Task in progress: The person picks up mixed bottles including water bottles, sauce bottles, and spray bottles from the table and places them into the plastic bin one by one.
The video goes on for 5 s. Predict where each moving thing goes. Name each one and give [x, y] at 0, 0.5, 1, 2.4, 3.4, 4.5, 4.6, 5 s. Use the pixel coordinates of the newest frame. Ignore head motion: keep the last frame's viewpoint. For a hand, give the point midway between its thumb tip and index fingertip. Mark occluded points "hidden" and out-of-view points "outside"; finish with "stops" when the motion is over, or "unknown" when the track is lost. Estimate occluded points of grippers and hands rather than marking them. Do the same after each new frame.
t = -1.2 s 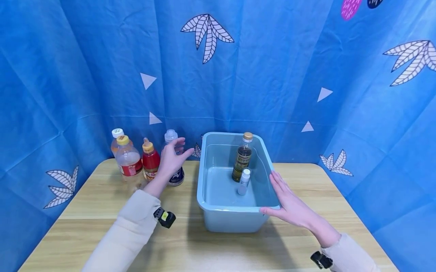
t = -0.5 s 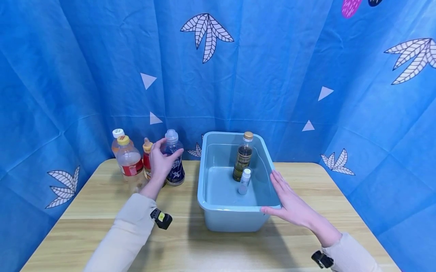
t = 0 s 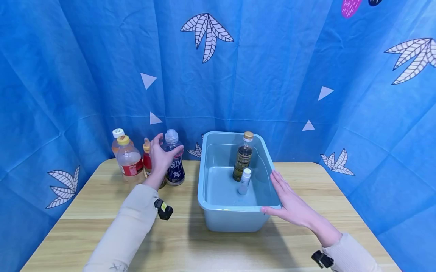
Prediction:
sports drink bottle with blue label: [174, 161] [174, 161] [175, 160] [177, 157] [178, 146] [204, 139] [208, 139] [223, 144]
left hand: [168, 140] [168, 135] [168, 134] [170, 127] [172, 112] [199, 102] [204, 103] [222, 109]

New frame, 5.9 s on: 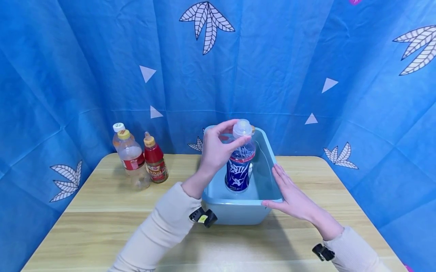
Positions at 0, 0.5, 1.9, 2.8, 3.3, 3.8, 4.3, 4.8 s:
sports drink bottle with blue label: [240, 159] [244, 168] [252, 179] stops
left hand: [241, 128] [247, 139] [257, 157] [258, 160] [258, 159] [258, 158] [254, 158] [241, 158]

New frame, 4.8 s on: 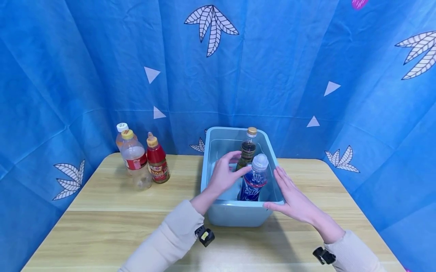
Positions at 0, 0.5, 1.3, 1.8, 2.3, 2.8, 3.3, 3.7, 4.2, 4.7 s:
left hand: [243, 160] [229, 158] [197, 160] [175, 159] [153, 155] [137, 152] [124, 145] [121, 139] [121, 134] [123, 132]

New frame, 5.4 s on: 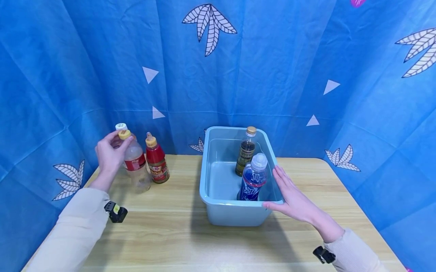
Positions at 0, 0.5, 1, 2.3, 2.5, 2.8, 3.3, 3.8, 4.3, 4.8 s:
clear cola bottle with red label and yellow cap: [135, 161] [134, 164] [137, 169] [163, 163] [167, 159] [172, 153] [180, 143] [187, 132] [202, 125] [212, 124]
left hand: [122, 132] [120, 133] [123, 136] [155, 128] [159, 123] [167, 115] [180, 100] [190, 85] [205, 80] [215, 81]

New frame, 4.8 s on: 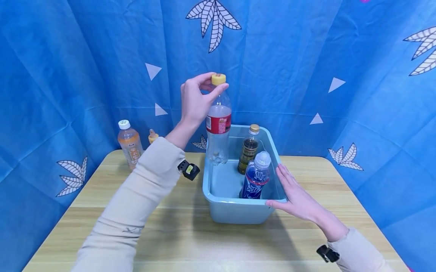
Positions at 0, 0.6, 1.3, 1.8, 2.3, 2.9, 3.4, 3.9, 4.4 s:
clear cola bottle with red label and yellow cap: [219, 122] [227, 125] [227, 133] [228, 139] [228, 144] stops
left hand: [220, 78] [229, 86] [228, 100] [228, 109] [229, 115] [229, 120] [229, 121] [230, 121] [229, 117]

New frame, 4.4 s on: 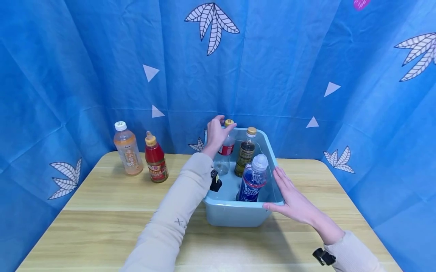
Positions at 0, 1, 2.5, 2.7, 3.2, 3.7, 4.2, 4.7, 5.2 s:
left hand: [227, 119] [225, 118] [182, 137] [174, 140] [157, 145] [146, 145] [146, 142] stops

